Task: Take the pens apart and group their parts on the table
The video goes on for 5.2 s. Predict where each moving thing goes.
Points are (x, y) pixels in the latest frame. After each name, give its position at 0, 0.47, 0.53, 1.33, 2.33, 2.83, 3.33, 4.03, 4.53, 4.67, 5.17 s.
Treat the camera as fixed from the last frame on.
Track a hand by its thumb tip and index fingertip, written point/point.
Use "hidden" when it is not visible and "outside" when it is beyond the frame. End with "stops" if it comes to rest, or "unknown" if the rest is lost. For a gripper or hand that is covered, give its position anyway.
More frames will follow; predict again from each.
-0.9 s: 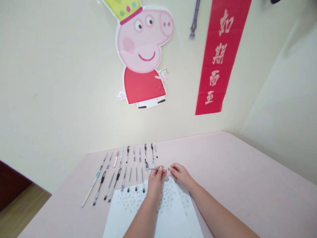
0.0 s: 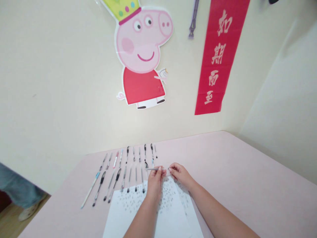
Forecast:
clear pen barrel: (157, 169) (155, 169) (155, 169) (158, 169) (147, 170) (172, 177) hidden hidden hidden hidden hidden
black ink refill: hidden hidden hidden hidden (169, 161) (173, 163) (169, 162) (169, 161) (172, 153) (175, 149) (193, 140)
left hand: (162, 167)/(161, 167) (160, 166)/(160, 167) (160, 166)/(159, 167) (165, 169)/(164, 169) (148, 166)/(151, 168) (172, 171)/(174, 173) (169, 170)/(173, 173) (170, 170)/(171, 178) (171, 171)/(172, 176) (172, 172)/(173, 178) (174, 176)/(176, 181)
right hand: (168, 169)/(170, 171) (172, 169)/(171, 168) (173, 170)/(171, 169) (168, 173)/(166, 172) (179, 161)/(180, 163) (182, 162)/(181, 163) (171, 172)/(169, 174) (173, 172)/(168, 165) (178, 161)/(171, 155) (181, 157)/(174, 151) (195, 145)/(192, 141)

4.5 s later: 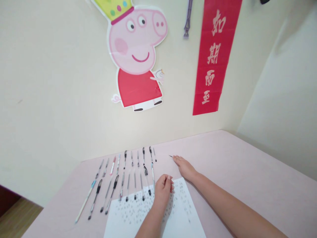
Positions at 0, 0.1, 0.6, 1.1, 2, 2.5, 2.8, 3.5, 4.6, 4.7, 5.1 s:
black ink refill: (171, 156) (174, 152) (192, 141) stops
white and light blue pen: (154, 177) (154, 177) (154, 177) (154, 177) (154, 177) (152, 167) (154, 168) (164, 172) (167, 191) (167, 191) (165, 193)
left hand: (172, 175)/(173, 181) (173, 177)/(174, 183) (175, 181)/(178, 186) (175, 182)/(178, 187) unknown
right hand: (178, 164)/(171, 158) (181, 159)/(174, 153) (195, 146)/(191, 141) (195, 143)/(192, 141) (167, 162)/(163, 161) (156, 182)/(155, 181) (157, 181)/(157, 181) (165, 174)/(164, 171) (163, 169)/(164, 174) stops

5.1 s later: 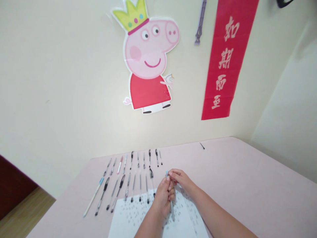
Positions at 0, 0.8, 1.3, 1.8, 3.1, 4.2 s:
white and light blue pen: (171, 197) (175, 196) (172, 193) (173, 190) stops
light blue pen cap: (167, 174) (178, 170) hidden hidden hidden hidden
right hand: (168, 173)/(170, 179) (176, 171)/(175, 169) (171, 171)/(171, 175) (171, 170)/(171, 173) (172, 170)/(170, 172) (172, 170)/(171, 171)

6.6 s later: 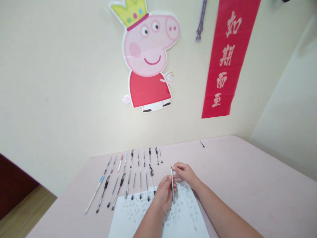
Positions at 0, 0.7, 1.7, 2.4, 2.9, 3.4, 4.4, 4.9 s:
white and light blue pen: (173, 186) (175, 189) (176, 188) (172, 177) (171, 168) (170, 167) (171, 167) (173, 163)
black-tipped clear refill: hidden (178, 168) (190, 157) (179, 164) (178, 166) (177, 164) (175, 162) hidden
left hand: (173, 175)/(174, 177) (178, 178)/(179, 182) (176, 179)/(176, 175) (174, 179)/(169, 170) (174, 179)/(169, 172) stops
right hand: (173, 167)/(172, 172) (179, 159)/(177, 163) (191, 155)/(191, 154) (182, 168)/(176, 165) (178, 168)/(174, 165) (174, 170)/(168, 164) (176, 170)/(171, 166) (177, 168)/(170, 162)

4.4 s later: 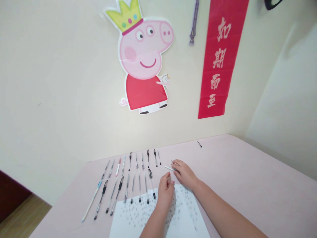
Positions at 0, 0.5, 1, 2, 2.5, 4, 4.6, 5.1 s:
white and light blue pen: (169, 169) (172, 164) (187, 151) (191, 144) (193, 148) stops
black-tipped clear refill: (174, 163) hidden hidden hidden (194, 145) stops
left hand: (173, 181)/(170, 173) (173, 181)/(170, 173) (174, 181)/(170, 174) (174, 182)/(171, 174) (174, 182)/(171, 174) (174, 183)/(171, 174) (169, 182)/(170, 178) (168, 184)/(169, 180)
right hand: (175, 171)/(170, 167) (176, 169)/(169, 163) (189, 155)/(184, 149) (194, 149)/(188, 144) (201, 155)/(198, 150) (200, 153)/(199, 156) (170, 164)/(166, 160) (159, 161)/(161, 161)

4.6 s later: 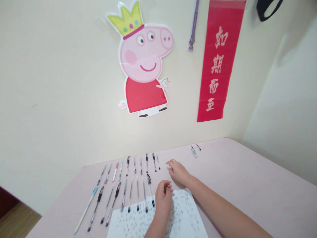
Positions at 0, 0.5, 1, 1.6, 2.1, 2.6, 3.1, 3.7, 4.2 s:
clear pen with black end: (158, 162) (158, 161) (162, 164) (166, 170) (161, 192) (170, 204) (169, 206) (170, 206) (174, 206)
left hand: (170, 188)/(170, 184) (167, 190)/(169, 185) (168, 189)/(169, 184) (167, 181)/(167, 180) (151, 179)/(155, 180) (166, 180)/(166, 185) (170, 181)/(170, 185) (171, 181)/(171, 185) (174, 182)/(173, 186)
right hand: (170, 168)/(166, 164) (158, 166)/(161, 165) (164, 171)/(164, 171) (173, 179)/(174, 183) (171, 201)/(172, 202) (170, 184)/(172, 190) (172, 180)/(169, 185) (171, 180)/(165, 181) (171, 180)/(166, 183)

